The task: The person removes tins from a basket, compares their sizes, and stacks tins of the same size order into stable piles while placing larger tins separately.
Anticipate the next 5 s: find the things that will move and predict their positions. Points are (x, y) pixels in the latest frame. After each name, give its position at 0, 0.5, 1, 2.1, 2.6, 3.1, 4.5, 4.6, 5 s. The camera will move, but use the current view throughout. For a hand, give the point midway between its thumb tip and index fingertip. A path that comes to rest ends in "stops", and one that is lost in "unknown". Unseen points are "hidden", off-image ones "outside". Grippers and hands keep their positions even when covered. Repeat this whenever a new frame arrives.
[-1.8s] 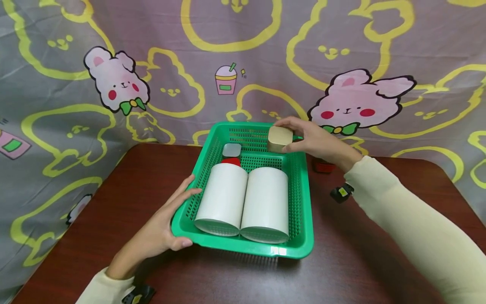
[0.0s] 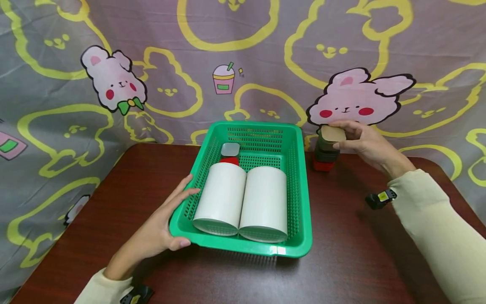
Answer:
right hand: (331, 135) (331, 136) (331, 137) (336, 125) (323, 118) (299, 108) (237, 121) (237, 125) (235, 137)

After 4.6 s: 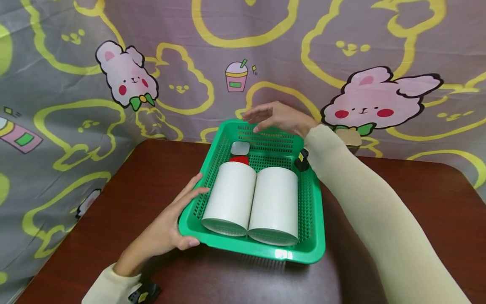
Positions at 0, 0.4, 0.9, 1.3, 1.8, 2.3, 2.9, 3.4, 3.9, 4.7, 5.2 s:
right hand: (249, 124) (245, 136) (243, 141) (241, 145) (239, 149) (239, 150) (239, 149) (238, 149) (239, 149) (240, 148) (241, 139)

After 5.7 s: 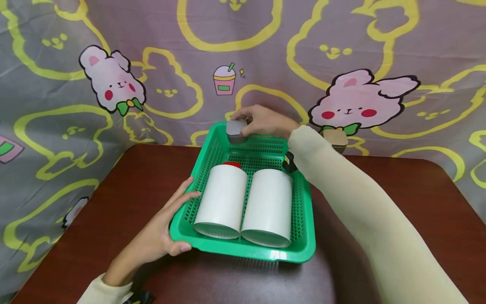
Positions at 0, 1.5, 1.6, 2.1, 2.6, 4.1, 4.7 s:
small silver square tin: (236, 131) (332, 118) (336, 119) (341, 127) (340, 127) stops
right hand: (236, 127) (331, 112) (335, 113) (341, 119) (340, 121) (348, 109) (312, 94)

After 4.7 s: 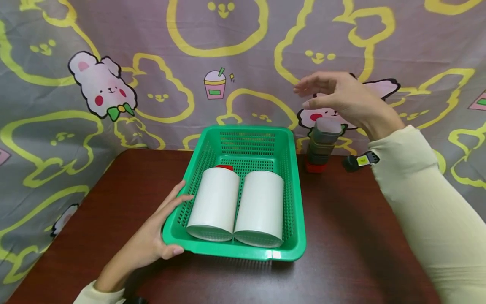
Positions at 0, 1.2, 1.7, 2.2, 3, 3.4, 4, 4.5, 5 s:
right hand: (298, 97) (232, 125) (227, 144) (219, 160) (220, 170) (221, 172) (221, 171) (222, 169) (222, 162)

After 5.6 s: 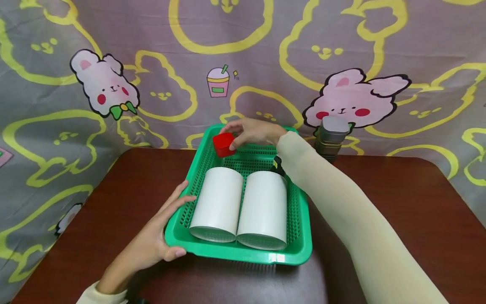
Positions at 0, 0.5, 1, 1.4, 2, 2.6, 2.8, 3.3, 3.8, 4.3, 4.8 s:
small red square tin: (224, 144) (238, 130) (262, 124) (300, 118) (335, 113) (341, 114) stops
right hand: (225, 141) (239, 127) (263, 119) (299, 113) (334, 107) (340, 106) (339, 107) (340, 107) (342, 105) (349, 102) (350, 102)

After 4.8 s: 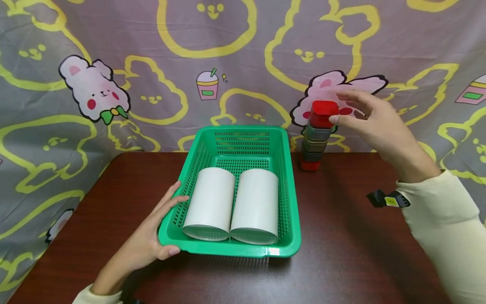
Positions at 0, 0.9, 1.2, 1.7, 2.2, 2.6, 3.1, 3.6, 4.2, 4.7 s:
large white cylindrical tin: (255, 206) (255, 206) (255, 206) (255, 206) (255, 206) (257, 203) (257, 201) (256, 198) (257, 197) (257, 192)
right hand: (332, 102) (271, 168) (255, 177) (241, 186) (239, 184) (238, 182) (236, 182) (237, 179) (237, 177) (237, 170)

